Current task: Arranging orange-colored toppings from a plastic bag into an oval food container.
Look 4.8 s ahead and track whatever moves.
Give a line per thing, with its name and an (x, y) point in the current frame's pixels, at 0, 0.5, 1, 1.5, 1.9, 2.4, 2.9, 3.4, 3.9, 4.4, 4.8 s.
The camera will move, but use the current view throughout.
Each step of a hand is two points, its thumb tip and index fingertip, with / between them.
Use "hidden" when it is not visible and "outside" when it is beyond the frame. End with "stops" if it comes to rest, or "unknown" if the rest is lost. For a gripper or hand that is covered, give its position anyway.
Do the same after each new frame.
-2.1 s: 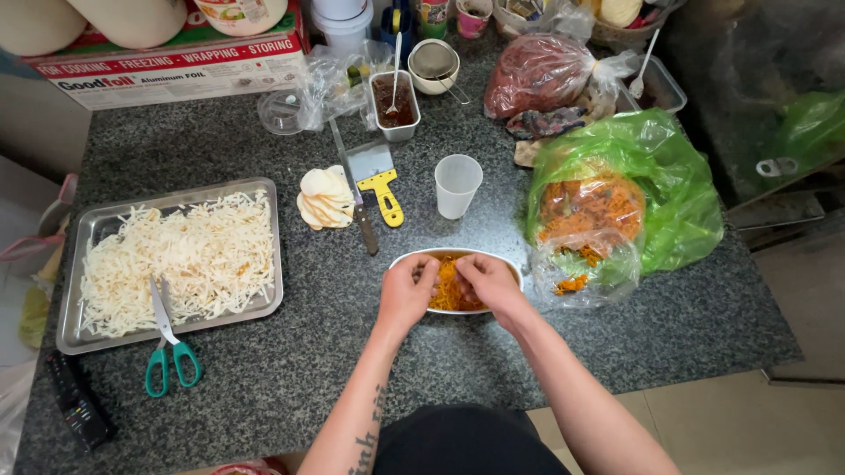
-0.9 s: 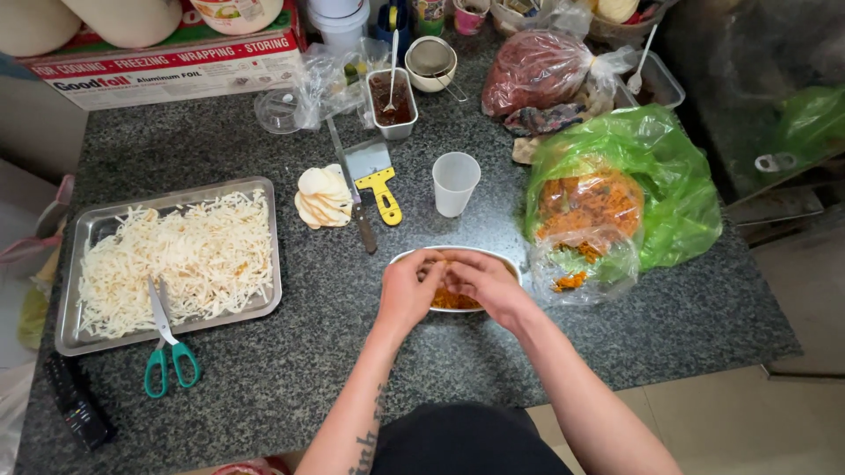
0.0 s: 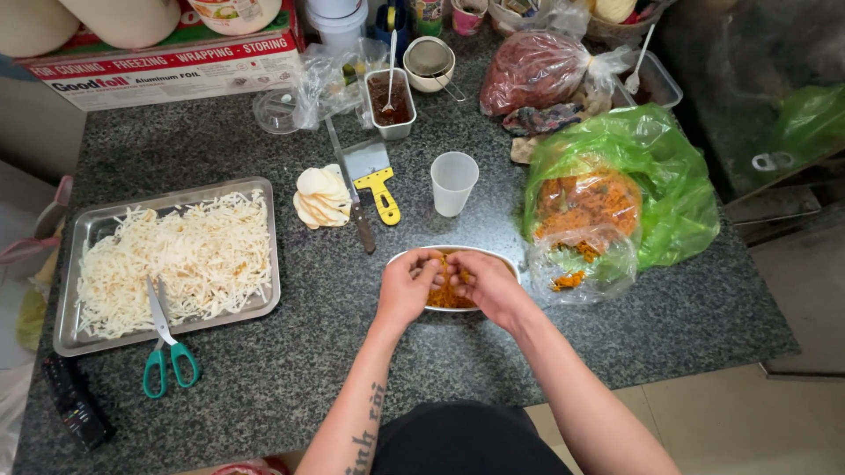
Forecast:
left hand: (434, 264)/(438, 258) (439, 268)/(441, 262) (439, 264)/(442, 265) (441, 269)/(441, 266) (439, 272)/(437, 271) (444, 276)/(440, 272) (440, 275)/(440, 271) (438, 278)/(437, 276) (437, 272)/(435, 273) (436, 270)/(435, 267) (427, 269)/(428, 271)
right hand: (455, 260)/(447, 258) (450, 260)/(446, 263) (444, 264)/(444, 260) (448, 265)/(444, 266) (448, 273)/(449, 271) (459, 270)/(456, 270) (450, 275)/(450, 273) (447, 274)/(448, 272) (465, 267)/(460, 271) (459, 274)/(455, 275) (469, 269)/(464, 272)

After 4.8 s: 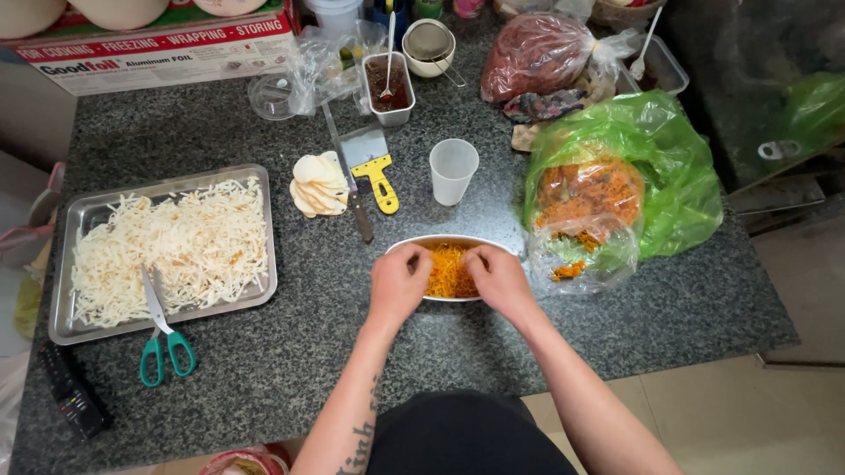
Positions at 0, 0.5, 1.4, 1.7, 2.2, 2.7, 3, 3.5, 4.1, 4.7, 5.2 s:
left hand: (427, 259)/(428, 261) (432, 266)/(435, 255) (439, 252)/(442, 250) (434, 253)/(438, 250) (439, 253)/(447, 241) (445, 260)/(443, 257) (441, 258)/(442, 257) (440, 264)/(440, 263) (444, 265)/(445, 260) (445, 267)/(442, 264) (431, 260)/(432, 254)
right hand: (470, 259)/(464, 262) (475, 243)/(458, 243) (457, 251)/(447, 244) (450, 257)/(447, 259) (450, 260)/(447, 266) (453, 259)/(450, 261) (454, 262)/(451, 261) (453, 264)/(453, 259) (456, 261)/(455, 256) (449, 267)/(453, 265) (462, 259)/(459, 256)

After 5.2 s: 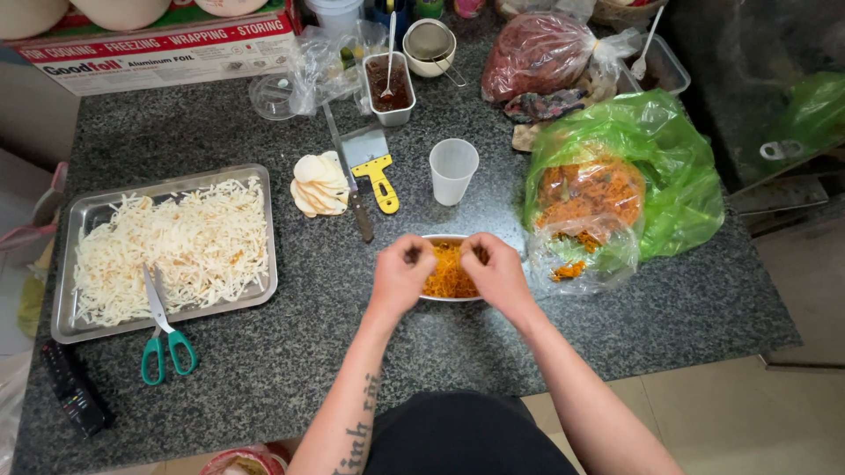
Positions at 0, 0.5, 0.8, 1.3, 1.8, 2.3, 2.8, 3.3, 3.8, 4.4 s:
left hand: (432, 257)/(433, 252) (450, 266)/(447, 261) (445, 264)/(445, 261) (447, 270)/(444, 268) (435, 269)/(429, 269) (448, 261)/(449, 250) (442, 261)/(447, 257) (440, 258)/(442, 251) stops
right hand: (463, 257)/(460, 253) (457, 257)/(455, 253) (457, 260)/(454, 258) (458, 263)/(458, 261) (465, 268)/(470, 267) (486, 234)/(457, 241) (464, 244)/(457, 253) (454, 253)/(454, 256) stops

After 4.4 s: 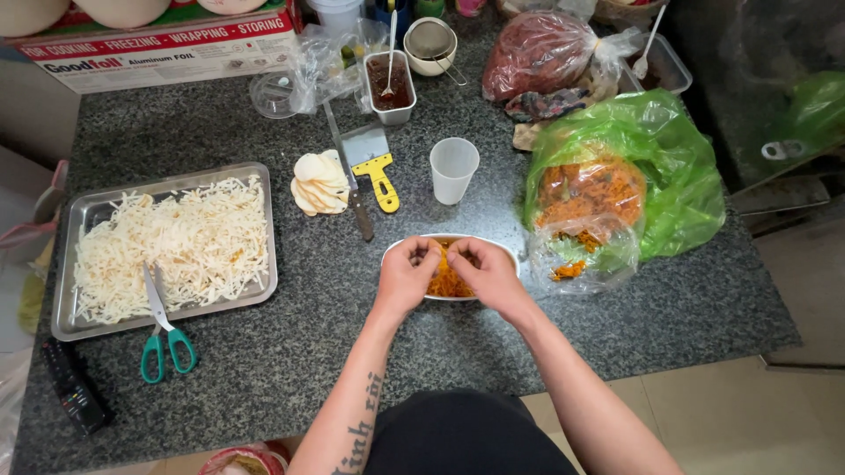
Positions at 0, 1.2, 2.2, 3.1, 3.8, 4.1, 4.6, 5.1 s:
clump of orange shredded topping: (445, 253) (448, 258) (447, 258) (447, 266) (459, 265) (449, 255) stops
left hand: (437, 254)/(439, 249) (444, 263)/(444, 259) (444, 260)/(445, 258) (426, 270)/(422, 269) (456, 273)/(461, 258) (443, 260)/(445, 255) (442, 262)/(444, 263) (434, 260)/(433, 259)
right hand: (452, 257)/(450, 257) (452, 264)/(451, 261) (453, 262)/(447, 265) (465, 269)/(471, 270) (478, 239)/(464, 230) (459, 255)/(451, 246) (456, 254)/(454, 248) (449, 258)/(444, 256)

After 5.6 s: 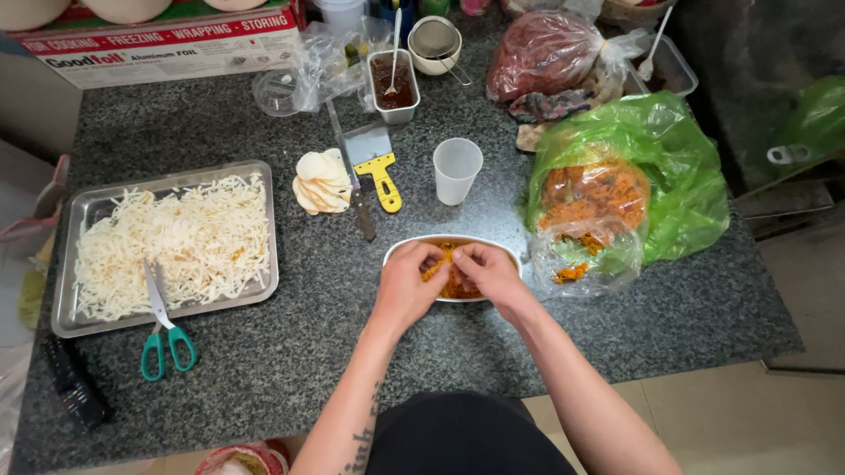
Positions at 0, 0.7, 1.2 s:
left hand: (447, 270)/(441, 260) (437, 256)/(439, 255) (440, 262)/(439, 258)

